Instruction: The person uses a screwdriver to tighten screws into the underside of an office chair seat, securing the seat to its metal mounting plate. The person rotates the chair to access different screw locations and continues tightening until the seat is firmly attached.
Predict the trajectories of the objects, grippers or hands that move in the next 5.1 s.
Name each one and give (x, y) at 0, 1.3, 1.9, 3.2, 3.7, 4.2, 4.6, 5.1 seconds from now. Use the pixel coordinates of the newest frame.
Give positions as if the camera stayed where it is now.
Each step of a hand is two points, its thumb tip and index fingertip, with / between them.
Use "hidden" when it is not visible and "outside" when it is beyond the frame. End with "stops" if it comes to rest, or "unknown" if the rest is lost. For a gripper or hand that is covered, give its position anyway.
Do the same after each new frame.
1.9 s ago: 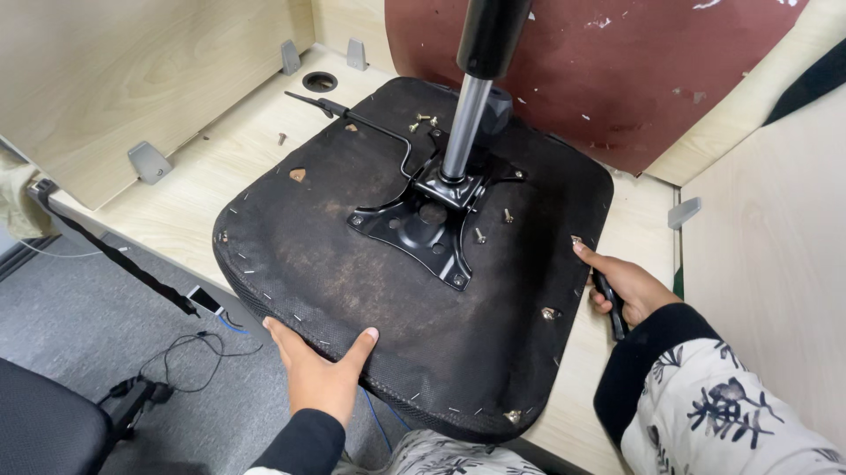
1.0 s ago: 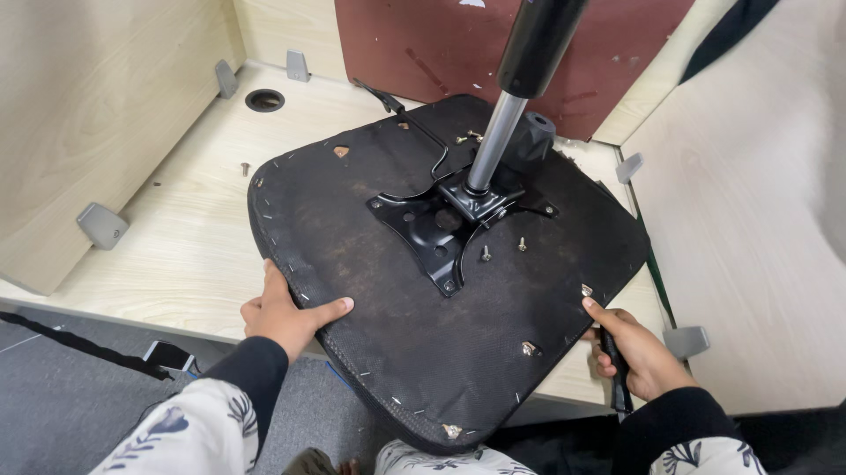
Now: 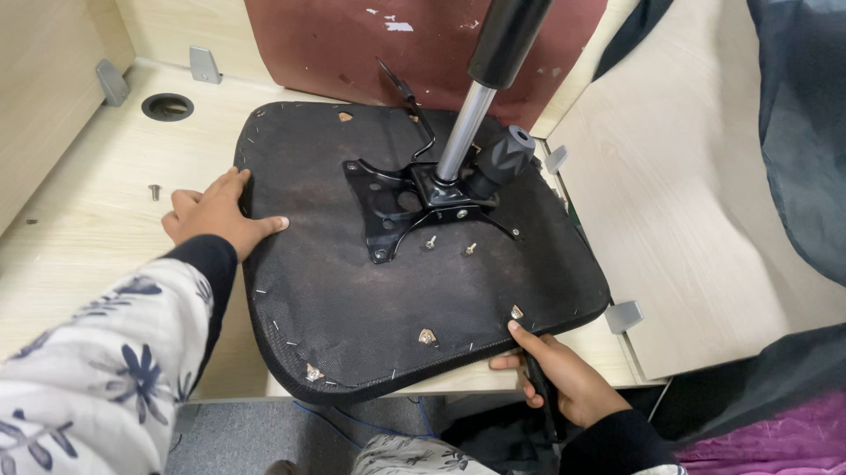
black office chair: (416, 241) (420, 232) (417, 232) (381, 260) stops
black-handled screwdriver: (545, 402) (601, 396) (602, 405) (582, 331) (580, 311) (572, 304) (574, 306) (559, 299)
small silver screw: (516, 313) (516, 313) (516, 313) (521, 368) (524, 356) (518, 347) (520, 344) (511, 339)
left hand: (285, 228)/(243, 177) (340, 358)/(308, 261) (332, 352)/(302, 259) (491, 368)/(487, 355) (486, 351)/(480, 346) (482, 356)/(477, 349) (484, 359)/(478, 347) (482, 355)/(473, 342)
right hand: (516, 324)/(516, 354) (584, 312)/(599, 316) (598, 327)/(604, 334) (607, 256)/(607, 299) (591, 236)/(592, 278) (583, 235)/(586, 275) (581, 244)/(587, 282) (554, 240)/(558, 278)

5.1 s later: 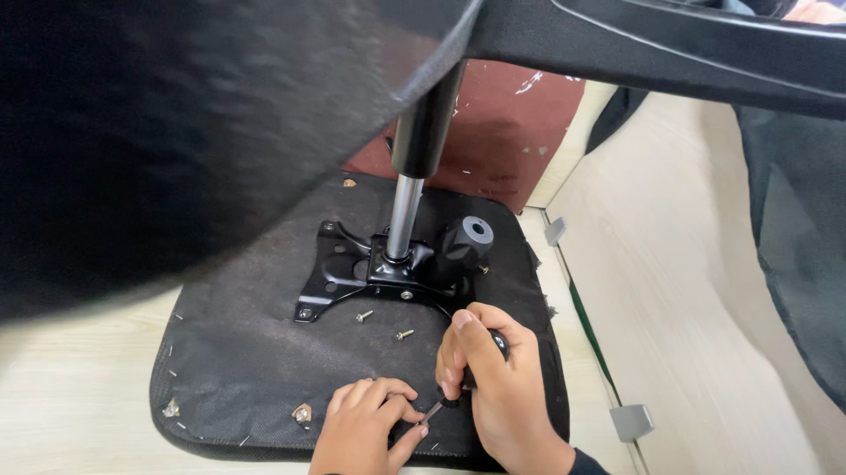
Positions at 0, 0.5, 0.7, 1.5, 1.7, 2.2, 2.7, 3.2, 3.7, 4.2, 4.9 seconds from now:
black-handled screwdriver: (460, 385) (450, 384) (455, 382) (467, 391) (466, 388) (455, 387) (443, 372) (428, 375) (440, 383) (441, 366) (449, 393)
left hand: (422, 432)/(415, 417) (411, 437)/(405, 418) (411, 442)/(404, 425) (416, 439)/(410, 425) (415, 437)/(410, 424) (414, 438)/(409, 424) (411, 435)/(406, 421) (412, 436)/(404, 421) stops
right hand: (462, 316)/(463, 359) (470, 329)/(462, 360) (477, 315)/(464, 350) (514, 324)/(507, 345) (515, 327)/(503, 349) (495, 328)/(487, 356) (467, 296)/(473, 308) (454, 295)/(445, 336) (470, 314)/(468, 358) (474, 296)/(466, 315) (489, 333)/(472, 360)

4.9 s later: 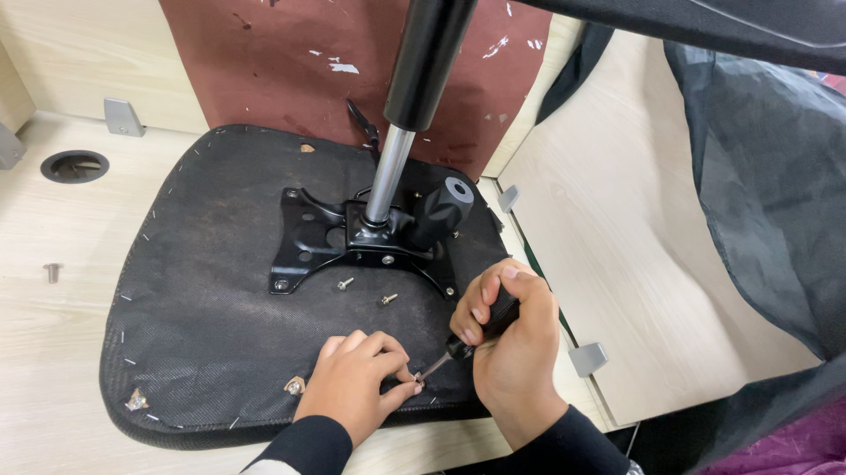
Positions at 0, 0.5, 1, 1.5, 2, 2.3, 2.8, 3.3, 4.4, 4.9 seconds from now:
black-handled screwdriver: (476, 332) (478, 336) (477, 320) (465, 305) (463, 321) (471, 329) (482, 325) (473, 334) (470, 326) (467, 323)
right hand: (510, 273)/(495, 300) (519, 276)/(502, 310) (513, 259)/(492, 281) (493, 238)/(473, 259) (474, 244)/(482, 285) (486, 262)/(503, 299) (496, 258)/(505, 273) (489, 269)/(506, 290) (503, 266)/(484, 254) (510, 267)/(499, 275)

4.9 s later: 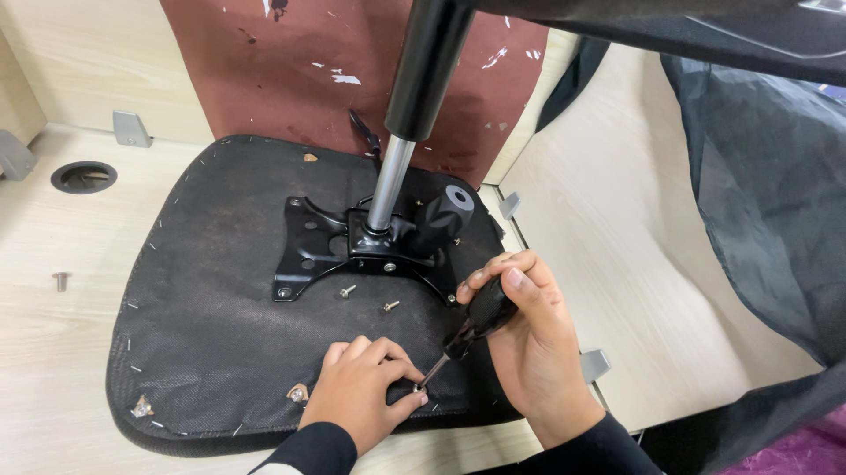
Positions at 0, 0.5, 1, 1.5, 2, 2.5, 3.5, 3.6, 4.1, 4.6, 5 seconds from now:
black-handled screwdriver: (472, 327) (469, 329) (466, 332) (480, 340) (490, 346) (461, 334) (466, 339) (468, 339) (486, 345) (486, 344) (480, 340)
small silver screw: (419, 388) (421, 388) (422, 392) (426, 395) (432, 397) stops
right hand: (514, 272)/(504, 280) (517, 275)/(483, 282) (506, 278)/(474, 264) (527, 283)/(489, 307) (525, 282)/(511, 283) (470, 272)/(476, 282) (486, 277)/(457, 283) (490, 274)/(457, 281) (508, 268)/(488, 310) (502, 280)/(506, 286) (498, 277)/(497, 289)

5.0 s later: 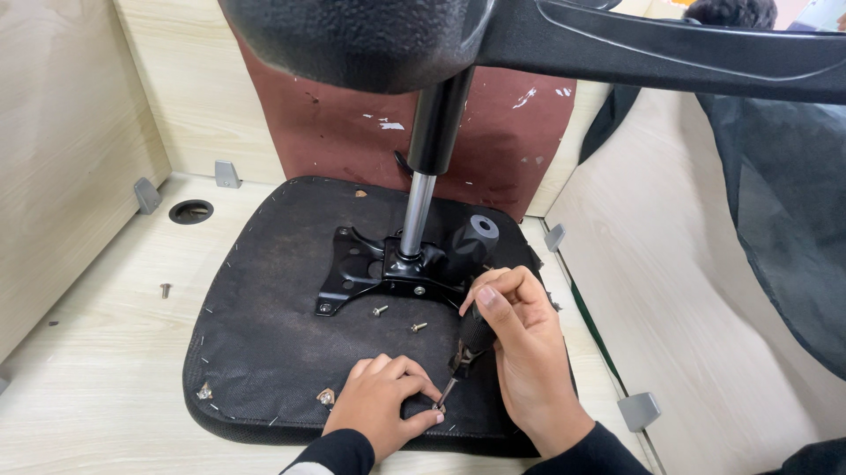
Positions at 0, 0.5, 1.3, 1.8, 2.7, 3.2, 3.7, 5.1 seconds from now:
right hand: (486, 288)/(489, 300) (515, 282)/(491, 301) (490, 291)/(492, 300) (489, 286)/(454, 293) (503, 286)/(498, 290) (497, 282)/(500, 295) (510, 271)/(487, 285) (489, 288)/(474, 308)

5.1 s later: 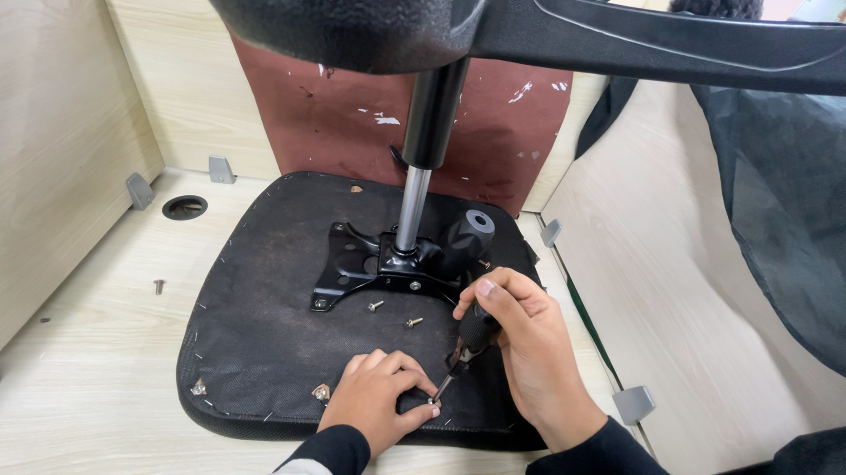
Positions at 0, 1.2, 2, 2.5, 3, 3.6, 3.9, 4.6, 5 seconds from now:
right hand: (486, 281)/(471, 301) (494, 296)/(490, 316) (495, 288)/(487, 291) (499, 282)/(480, 289) (515, 295)/(487, 326) (515, 280)/(493, 297) (516, 279)/(495, 298) (507, 272)/(468, 298) (501, 287)/(474, 328)

